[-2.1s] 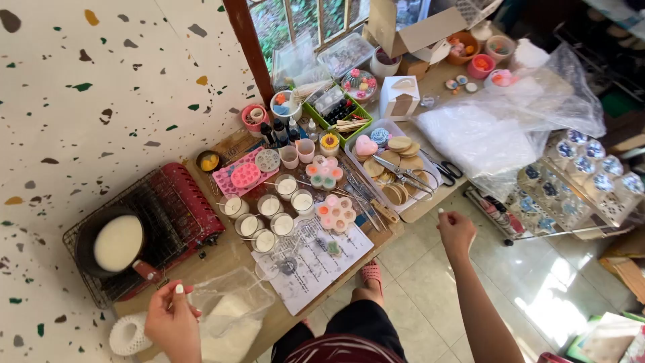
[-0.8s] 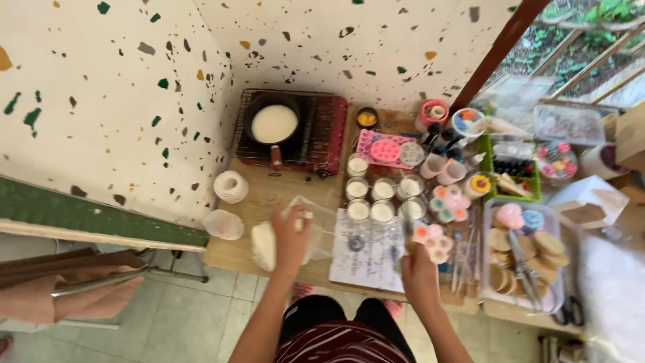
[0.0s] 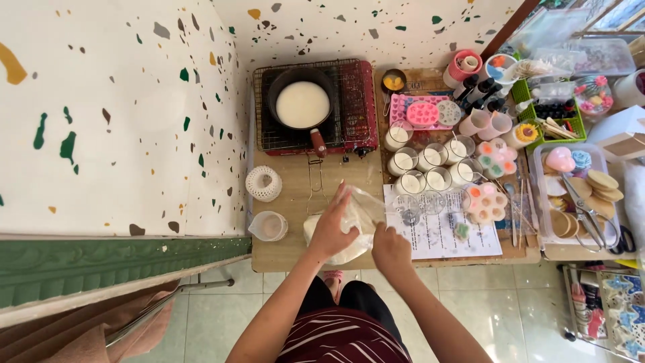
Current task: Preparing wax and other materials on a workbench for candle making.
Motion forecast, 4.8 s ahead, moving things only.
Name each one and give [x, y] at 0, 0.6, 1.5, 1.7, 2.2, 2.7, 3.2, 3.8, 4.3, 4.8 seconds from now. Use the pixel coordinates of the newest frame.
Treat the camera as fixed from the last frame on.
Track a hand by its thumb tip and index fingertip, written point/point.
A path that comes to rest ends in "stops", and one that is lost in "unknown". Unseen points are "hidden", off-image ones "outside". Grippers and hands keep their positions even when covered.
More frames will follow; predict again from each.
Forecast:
knife with wooden handle: [373, 222] [383, 240] [368, 231] [371, 230] [381, 217] [391, 217] [404, 226] [389, 219] [390, 226] [380, 218]
left hand: [350, 230]/[346, 190] [348, 221]/[340, 200] [317, 176]/[306, 159] [314, 174]/[303, 158] [338, 173]/[313, 160] [362, 221]/[352, 224] [340, 223]/[348, 185] [353, 229]/[352, 202] [351, 227]/[351, 197] [350, 225]/[350, 194]
right hand: [381, 240]/[383, 230] [376, 271]/[376, 266] [370, 270]/[381, 261] [375, 271]/[385, 263] [391, 256]/[395, 259] [399, 248]/[401, 245] [375, 274]/[396, 262] [379, 254]/[382, 253] [372, 268]/[387, 265] [370, 268]/[381, 257]

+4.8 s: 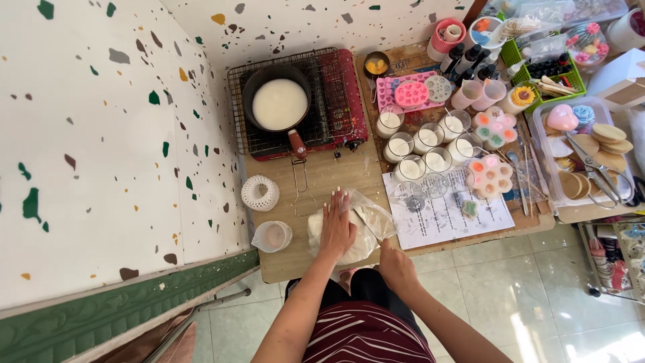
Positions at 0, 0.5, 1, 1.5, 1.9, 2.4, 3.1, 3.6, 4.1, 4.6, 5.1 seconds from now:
knife with wooden handle: [370, 229] [372, 226] [373, 228] [371, 231] [369, 230] [367, 230] [367, 225] [373, 237] stops
left hand: [350, 223]/[344, 192] [350, 223]/[345, 193] [348, 221]/[344, 193] [369, 246]/[343, 196] [367, 246]/[342, 197] [366, 246]/[344, 195] [365, 248]/[345, 199] [344, 228]/[338, 199] [364, 240]/[340, 206] [370, 249]/[337, 208] [373, 253]/[339, 208]
right hand: [377, 263]/[386, 249] [372, 259]/[387, 245] [378, 258]/[392, 248] [383, 254]/[390, 250] [381, 251]/[386, 245] [378, 250]/[384, 243] [377, 266]/[383, 254] [382, 264]/[395, 261] [379, 258]/[388, 259] [378, 258]/[388, 261] [377, 252]/[387, 256]

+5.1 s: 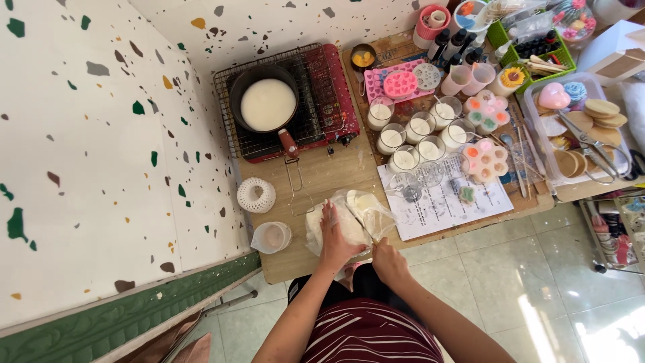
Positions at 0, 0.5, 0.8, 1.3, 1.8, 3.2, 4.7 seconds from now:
knife with wooden handle: [367, 233] [365, 238] [358, 229] [364, 230] [354, 213] [375, 223] [510, 218]
left hand: [368, 246]/[330, 205] [370, 241]/[338, 197] [368, 236]/[337, 195] [352, 227]/[335, 193] [353, 228]/[334, 194] [338, 224]/[342, 191] [362, 241]/[366, 206]
right hand: [373, 245]/[383, 248] [370, 247]/[377, 251] [367, 251]/[370, 260] [378, 244]/[378, 244] [361, 220]/[363, 219] [383, 239]/[387, 243] [520, 243]/[532, 230]

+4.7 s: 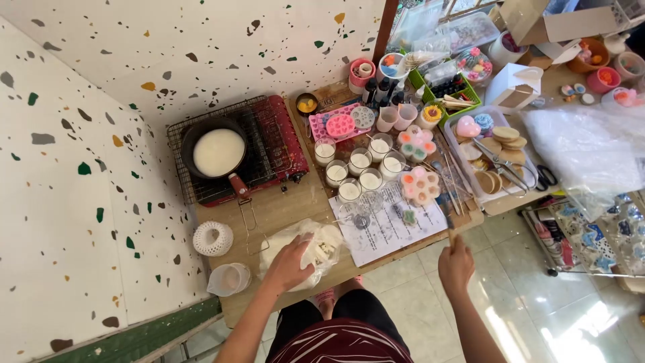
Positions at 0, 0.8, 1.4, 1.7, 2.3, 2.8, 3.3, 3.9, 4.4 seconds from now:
clear plastic bag of white wax: [302, 254] [301, 263] [289, 153] [224, 85] [161, 76] [155, 81] [193, 83] [200, 65] [194, 55]
knife with wooden handle: [450, 228] [444, 178] stops
left hand: [309, 264]/[310, 231] [291, 248]/[274, 255] [267, 104]/[261, 99] [98, 55]/[115, 69] [85, 122]/[99, 130] [202, 154]/[210, 145] [211, 131]/[216, 122] [218, 141]/[218, 136] [211, 149]/[212, 139]
right hand: [450, 247]/[458, 234] [400, 260]/[400, 253] [320, 169]/[316, 152] [264, 77]/[267, 79] [148, 54]/[186, 53] [137, 59]/[173, 54] [142, 51]/[178, 48] [140, 28]/[178, 23] [150, 17]/[191, 18]

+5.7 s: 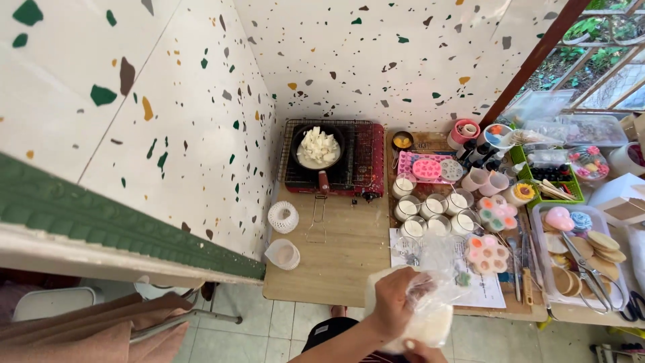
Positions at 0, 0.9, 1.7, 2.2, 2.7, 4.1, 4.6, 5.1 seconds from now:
clear plastic bag of white wax: [418, 300] [370, 284] [368, 290] [365, 293] [364, 283] stops
left hand: [427, 289]/[428, 277] [360, 272]/[368, 269] [331, 262]/[335, 261] [325, 280]/[333, 270] [334, 264]/[337, 265] [376, 273]/[374, 274] [372, 283]/[370, 277] [374, 275]/[374, 273]

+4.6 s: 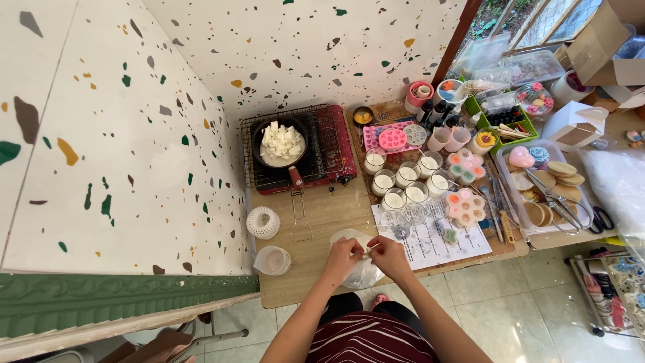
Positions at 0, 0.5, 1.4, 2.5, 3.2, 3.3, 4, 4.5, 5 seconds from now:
clear plastic bag of white wax: [356, 261] [353, 261] [351, 256] [360, 266] [368, 262] [376, 264] [374, 261] [369, 271] [433, 301]
left hand: [363, 256]/[360, 251] [363, 247]/[364, 245] [371, 250]/[370, 242] [365, 261]/[369, 253] [355, 232]/[361, 232] [360, 244]/[364, 243] [366, 254]/[357, 259] [368, 255]/[361, 262] [451, 288]/[439, 293]
right hand: [372, 252]/[372, 246] [366, 263]/[365, 252] [371, 255]/[367, 249] [373, 266]/[378, 257] [370, 282]/[371, 279] [372, 279]/[372, 276] [366, 270]/[370, 278] [373, 283]/[377, 290] [443, 319]/[442, 334]

